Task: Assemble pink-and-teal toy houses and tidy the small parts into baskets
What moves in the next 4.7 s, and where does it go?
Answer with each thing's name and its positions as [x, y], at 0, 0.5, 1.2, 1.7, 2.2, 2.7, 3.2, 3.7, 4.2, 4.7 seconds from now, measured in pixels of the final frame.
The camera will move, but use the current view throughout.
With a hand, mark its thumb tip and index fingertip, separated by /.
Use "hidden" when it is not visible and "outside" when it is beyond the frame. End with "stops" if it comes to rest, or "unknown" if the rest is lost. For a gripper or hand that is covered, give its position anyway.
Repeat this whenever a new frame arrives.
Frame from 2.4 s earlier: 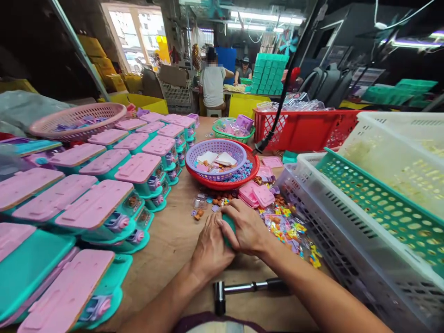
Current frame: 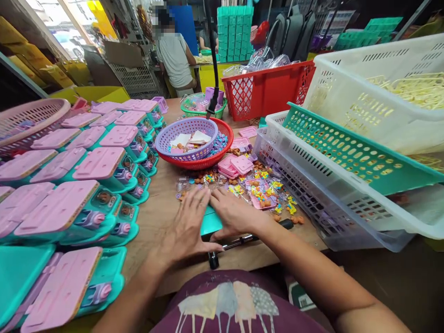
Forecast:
teal toy house body: [210, 220] [211, 218] [210, 207] [199, 213] [203, 211] [203, 213] [203, 211] [196, 210] [206, 211] [196, 200]
small black-handled mallet: [246, 240] [246, 240] [246, 240] [246, 240] [253, 226] [252, 223] [252, 203] [255, 238] [259, 243] [246, 234]
left hand: [219, 241]/[208, 191] [222, 241]/[213, 190] [206, 218]/[194, 200] [195, 226]/[192, 195] [201, 223]/[203, 198] [201, 223]/[202, 198] [200, 223]/[202, 198] [202, 226]/[194, 195] [194, 225]/[205, 208] [197, 214]/[198, 206]
right hand: [212, 235]/[204, 198] [208, 234]/[204, 196] [215, 240]/[218, 179] [217, 246]/[222, 196] [258, 230]/[256, 226] [255, 226]/[256, 228] [252, 211]/[253, 213] [256, 240]/[257, 238] [226, 237]/[223, 221] [229, 198]/[227, 199]

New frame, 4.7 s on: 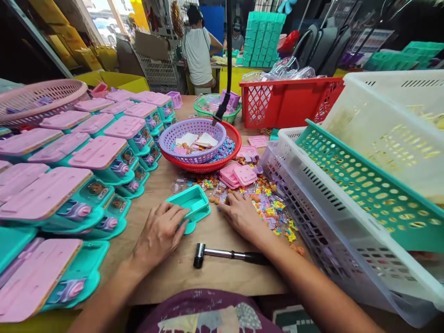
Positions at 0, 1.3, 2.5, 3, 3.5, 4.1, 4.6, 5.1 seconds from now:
left hand: [187, 221]/[190, 213] [193, 206]/[185, 215] [186, 228]/[185, 209] [195, 223]/[191, 220] [193, 219]/[190, 220] [196, 224]/[189, 223] stops
right hand: [224, 210]/[223, 210] [232, 203]/[232, 202] [221, 205]/[221, 205] [203, 215]/[202, 217] [198, 216]/[200, 218] [199, 218]/[200, 224] [201, 217]/[202, 222] [201, 213]/[199, 210]

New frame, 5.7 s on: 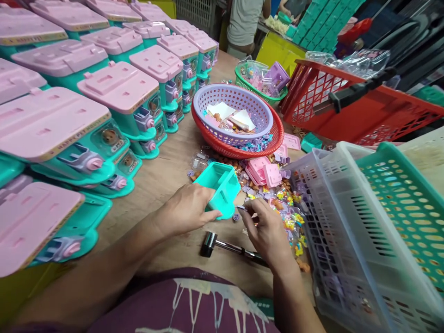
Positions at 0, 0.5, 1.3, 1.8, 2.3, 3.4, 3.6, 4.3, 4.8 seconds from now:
teal toy house body: [218, 189] [217, 186] [215, 186] [223, 191] [223, 200] [224, 190] [216, 185] [224, 196] [221, 197]
purple castle-shaped toy piece: hidden hidden hidden hidden hidden [235, 224] [223, 229] [235, 215] [251, 223]
small pale plastic axle pin: [241, 208] [226, 203] [230, 205] [232, 206] hidden [231, 217] [219, 208] [233, 213] [228, 211]
left hand: [221, 211]/[209, 213] [219, 211]/[208, 209] [214, 210]/[208, 211] [227, 213]/[224, 209] [316, 171]/[304, 178] [221, 221]/[248, 196] [212, 211]/[222, 193] [225, 222]/[226, 217] [220, 223]/[222, 217]
right hand: [240, 210]/[242, 216] [225, 206]/[224, 206] [222, 209]/[223, 212] [285, 171]/[278, 171] [288, 172]/[283, 168] [231, 228]/[234, 219] [224, 235]/[227, 226] [232, 223]/[235, 208] [253, 227]/[250, 210]

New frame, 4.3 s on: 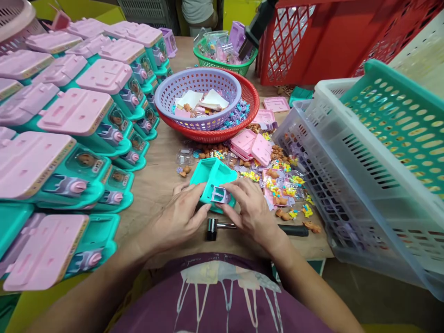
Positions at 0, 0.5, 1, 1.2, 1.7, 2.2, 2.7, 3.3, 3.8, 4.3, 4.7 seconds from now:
teal toy house body: [213, 182] [211, 184] [202, 186] [203, 186] [210, 185] [212, 189] [213, 190] [214, 195] [216, 191] [224, 193] [226, 193]
purple castle-shaped toy piece: [221, 195] [235, 199] [244, 211] [243, 207] [227, 199] [229, 201] [227, 206] [221, 216] [218, 203] [235, 210] [237, 215]
small pale plastic axle pin: [218, 194] [214, 194] [211, 198] [212, 198] [216, 195] [218, 202] [219, 204] hidden hidden hidden hidden
left hand: [210, 204]/[214, 200] [206, 206]/[210, 201] [206, 204]/[197, 209] [206, 205]/[199, 210] [212, 204]/[210, 210] [206, 216]/[209, 206] [205, 221]/[208, 198] [206, 228]/[218, 212] [207, 204]/[209, 213] [225, 210]/[225, 216] [230, 209]/[224, 221]
right hand: [219, 203]/[219, 189] [240, 202]/[230, 186] [242, 215]/[239, 200] [243, 214]/[243, 205] [224, 207]/[227, 193] [227, 208]/[230, 194] [229, 211]/[228, 198] [227, 217]/[225, 210] [222, 214]/[220, 194] [240, 220]/[237, 204] [241, 223]/[239, 208]

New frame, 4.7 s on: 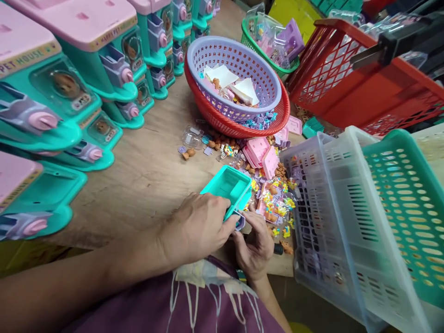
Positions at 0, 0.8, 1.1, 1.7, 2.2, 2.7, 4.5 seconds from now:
teal toy house body: [227, 192] [232, 197] [232, 200] [232, 201] [233, 201] [213, 198] [207, 197]
purple castle-shaped toy piece: [238, 222] [241, 227] [240, 231] [239, 233] [236, 230] [204, 226] [197, 203]
left hand: [235, 214]/[222, 223] [238, 220]/[226, 229] [236, 225]/[227, 226] [237, 226]/[228, 227] [235, 233]/[225, 227] [202, 223]/[203, 220] [199, 227]/[188, 209]
right hand: [235, 230]/[243, 216] [236, 234]/[243, 222] [236, 236]/[241, 227] [232, 238]/[240, 228] [231, 236]/[239, 229] [217, 233]/[220, 207] [204, 214]/[207, 195]

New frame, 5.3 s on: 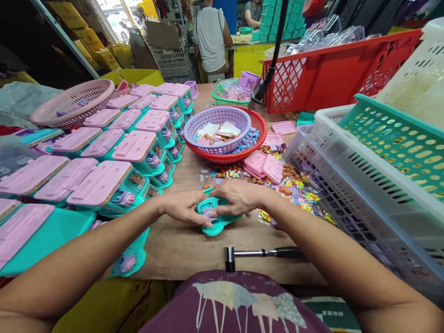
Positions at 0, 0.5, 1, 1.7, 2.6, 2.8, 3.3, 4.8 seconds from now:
teal toy house body: [216, 212] [220, 215] [221, 216] [248, 206] [271, 212] stops
purple castle-shaped toy piece: [209, 213] [216, 234] [216, 240] [250, 227] [270, 223] [266, 221] [269, 222] [275, 227]
right hand: [212, 217]/[215, 206] [217, 243]/[220, 225] [218, 244]/[222, 233] [293, 230]/[294, 227] [291, 226]/[286, 225] [287, 227]/[284, 224] [285, 231]/[282, 225] [292, 234]/[289, 229]

